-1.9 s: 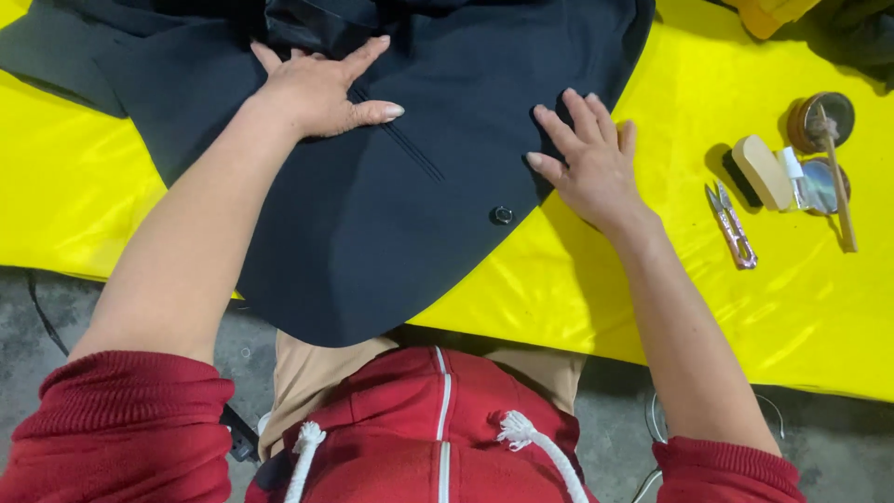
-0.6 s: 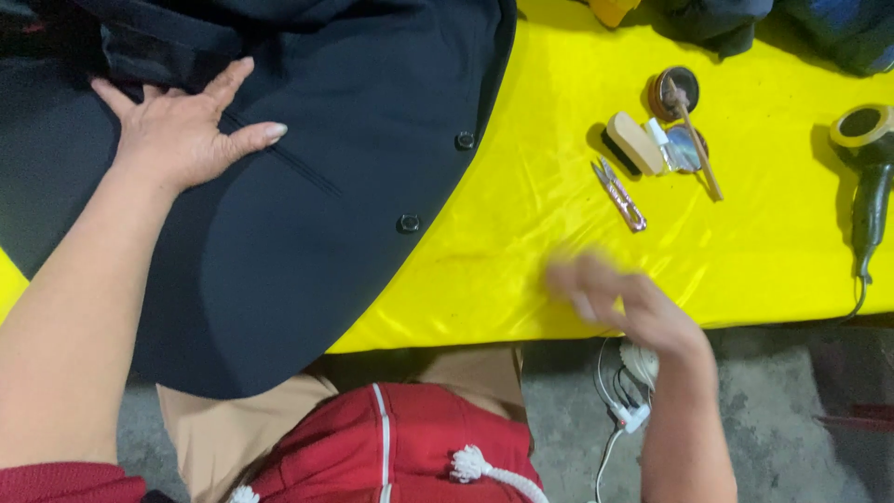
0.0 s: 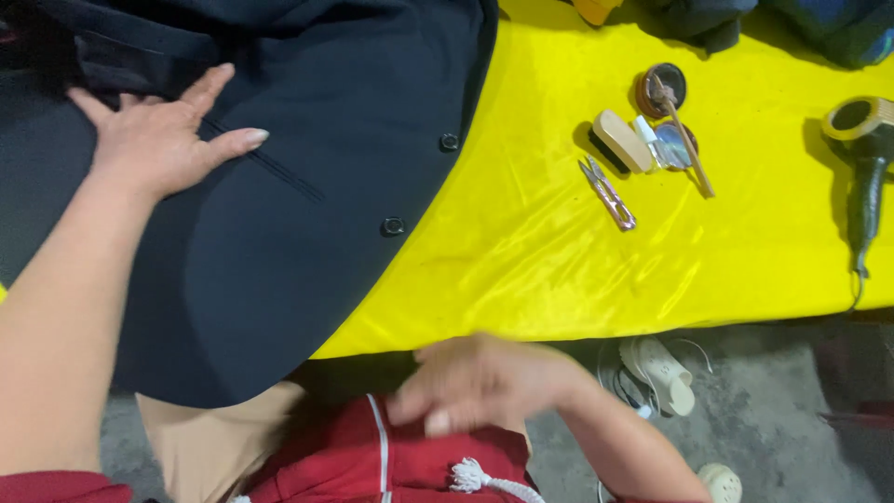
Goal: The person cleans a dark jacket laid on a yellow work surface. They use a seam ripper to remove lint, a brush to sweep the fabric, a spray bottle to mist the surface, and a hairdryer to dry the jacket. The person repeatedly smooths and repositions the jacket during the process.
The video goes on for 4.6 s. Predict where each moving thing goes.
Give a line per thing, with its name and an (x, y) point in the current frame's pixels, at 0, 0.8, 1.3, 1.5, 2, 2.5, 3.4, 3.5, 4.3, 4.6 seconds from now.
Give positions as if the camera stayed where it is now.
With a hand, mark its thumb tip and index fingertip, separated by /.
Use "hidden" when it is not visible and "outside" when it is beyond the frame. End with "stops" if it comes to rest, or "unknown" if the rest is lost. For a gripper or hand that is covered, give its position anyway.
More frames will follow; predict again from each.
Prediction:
thin long-handled wooden brush: (684, 140) (684, 140) (684, 140) (684, 140) (684, 140) (684, 140) (714, 117) (739, 107) (431, 240) (435, 226)
left hand: (260, 133)/(224, 67) (269, 135)/(233, 69) (262, 136)/(229, 69) (258, 130)/(225, 65) (234, 108)/(225, 67) (249, 124)/(220, 66) (248, 151)/(228, 83) (242, 142)/(227, 83) (307, 233)/(294, 146) (300, 232)/(299, 134)
right hand: (426, 401)/(392, 388) (445, 82)/(455, 45) (328, 215)/(330, 163) (252, 474)/(212, 445) (396, 333)/(370, 309) (606, 155)/(615, 144) (710, 148)/(709, 146) (712, 141)/(717, 137) (416, 221)/(401, 210) (429, 198)/(408, 202)

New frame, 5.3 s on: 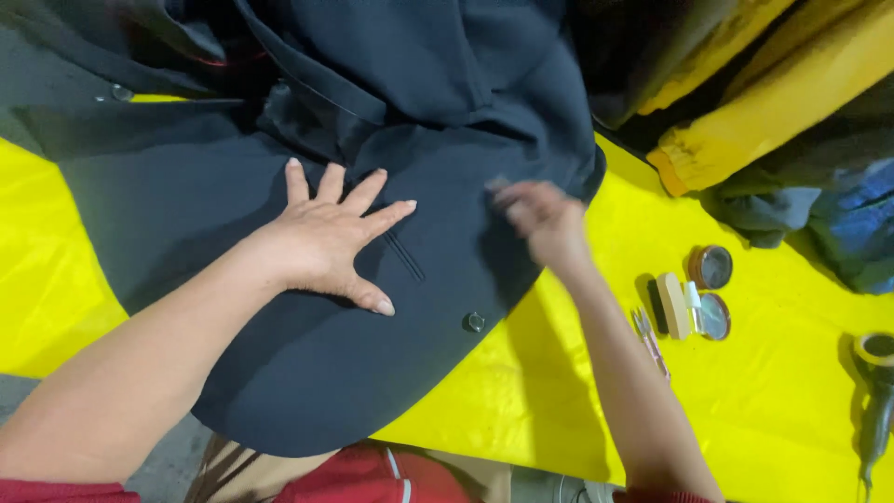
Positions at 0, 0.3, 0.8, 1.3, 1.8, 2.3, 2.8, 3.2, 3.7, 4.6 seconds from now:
thin long-handled wooden brush: (524, 212) (500, 196) (461, 375) (491, 435) (612, 328) (551, 271) (583, 167) (662, 210) (886, 296) (869, 347)
left hand: (393, 305)/(412, 201) (385, 306)/(403, 195) (380, 288)/(400, 195) (389, 284)/(399, 191) (390, 307)/(390, 195) (408, 361)/(450, 274) (400, 376)/(448, 303) (402, 364)/(453, 305) stops
right hand: (524, 200)/(515, 189) (493, 193)/(480, 185) (437, 354)/(411, 351) (450, 380)/(428, 375) (532, 288)/(524, 264) (500, 250)/(493, 229) (524, 170)/(517, 151) (572, 201)/(558, 192) (738, 279)/(741, 275) (696, 304)/(708, 284)

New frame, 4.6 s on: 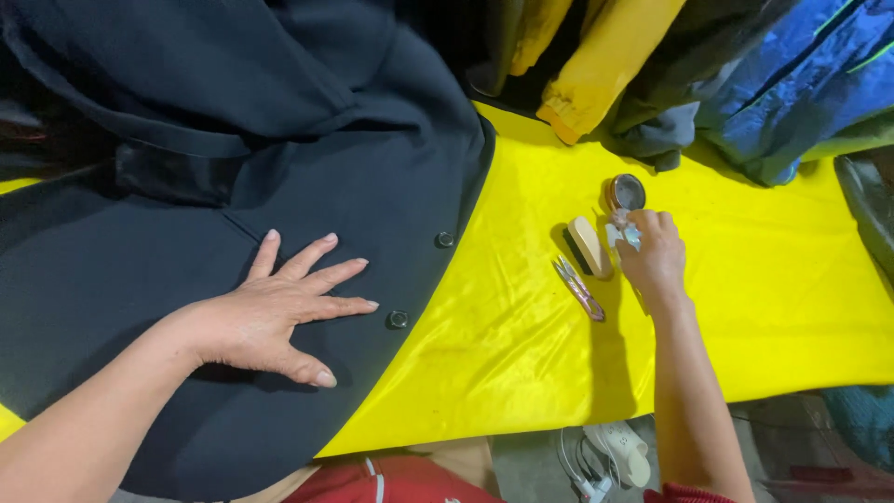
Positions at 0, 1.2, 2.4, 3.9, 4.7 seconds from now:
small clear spray bottle: (622, 240) (438, 245) (514, 160) (374, 251) (516, 226)
left hand: (334, 379)/(376, 310) (339, 378)/(378, 309) (358, 327)/(351, 236) (292, 360)/(278, 254) (323, 338)/(301, 242)
right hand: (622, 244)/(628, 223) (429, 235)/(423, 207) (466, 199)/(462, 166) (357, 279)/(341, 241) (488, 218)/(504, 175)

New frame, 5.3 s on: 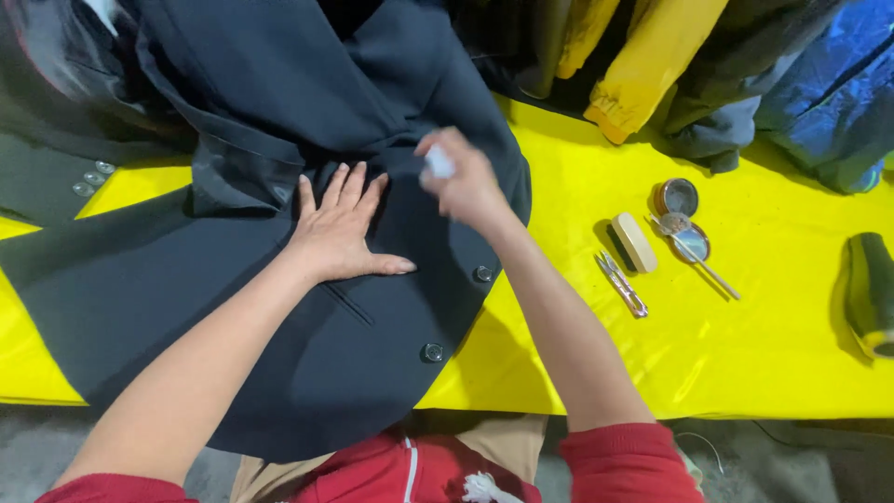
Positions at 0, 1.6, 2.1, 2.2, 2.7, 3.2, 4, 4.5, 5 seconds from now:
small clear spray bottle: (439, 169) (538, 260) stops
black and gold hairdryer: (872, 293) hidden hidden hidden (809, 245) (665, 321) (612, 359) (665, 221) (635, 375)
left hand: (413, 266)/(384, 179) (442, 293)/(449, 233) (445, 294)/(442, 238) (446, 292)/(443, 236) (446, 287)/(450, 228) (442, 289)/(446, 231) (376, 232)/(363, 185) (371, 243)/(360, 195) (378, 247)/(359, 202)

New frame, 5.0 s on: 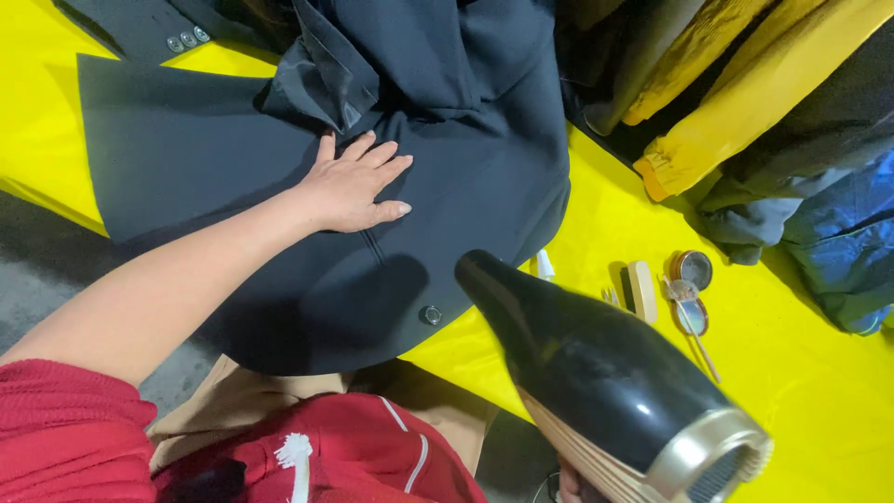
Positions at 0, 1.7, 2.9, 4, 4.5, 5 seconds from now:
dark navy jacket: (349, 147) (349, 147) (349, 127) (314, 153) (281, 147) (281, 149)
small clear spray bottle: (545, 270) (545, 270) (545, 270) (545, 270) (545, 258) (673, 311)
black and gold hairdryer: (615, 391) (833, 376) hidden hidden (844, 370) (844, 370)
left hand: (408, 205)/(404, 161) (375, 182)/(378, 148) (197, 18)/outside (286, 37)/outside (224, 36)/(176, 32) (217, 16)/outside
right hand: (631, 467)/(606, 431) (794, 367)/(821, 356) (560, 155)/(564, 161) (471, 135)/(474, 136) (513, 243)/(537, 228) (668, 269)/(677, 274)

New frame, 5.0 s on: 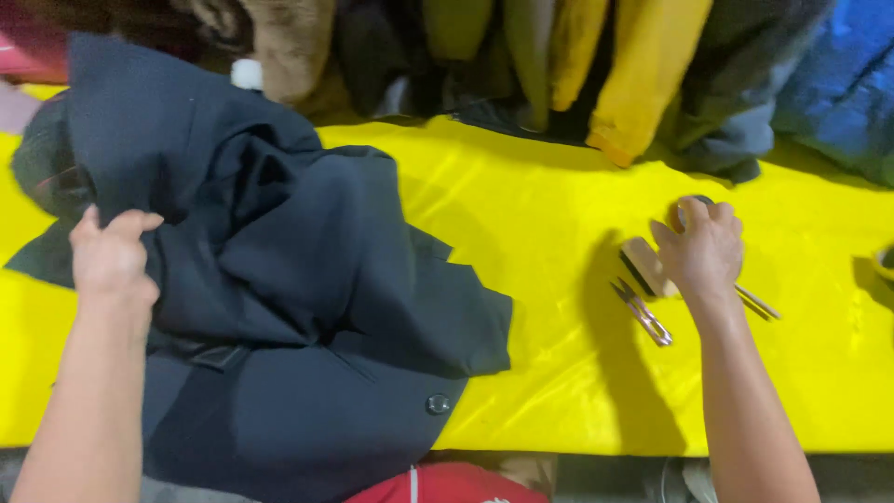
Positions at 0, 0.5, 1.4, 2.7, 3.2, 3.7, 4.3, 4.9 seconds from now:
dark navy jacket: (265, 279) (272, 299) (310, 219) (285, 256) stops
left hand: (155, 213)/(95, 206) (243, 220)/(173, 194) unknown
right hand: (660, 226)/(673, 226) (344, 238)/(343, 222) (560, 152)/(557, 141) (424, 207)/(438, 165) (424, 237)/(431, 203) (422, 241)/(428, 206) (418, 244)/(440, 202) (399, 229)/(390, 195)

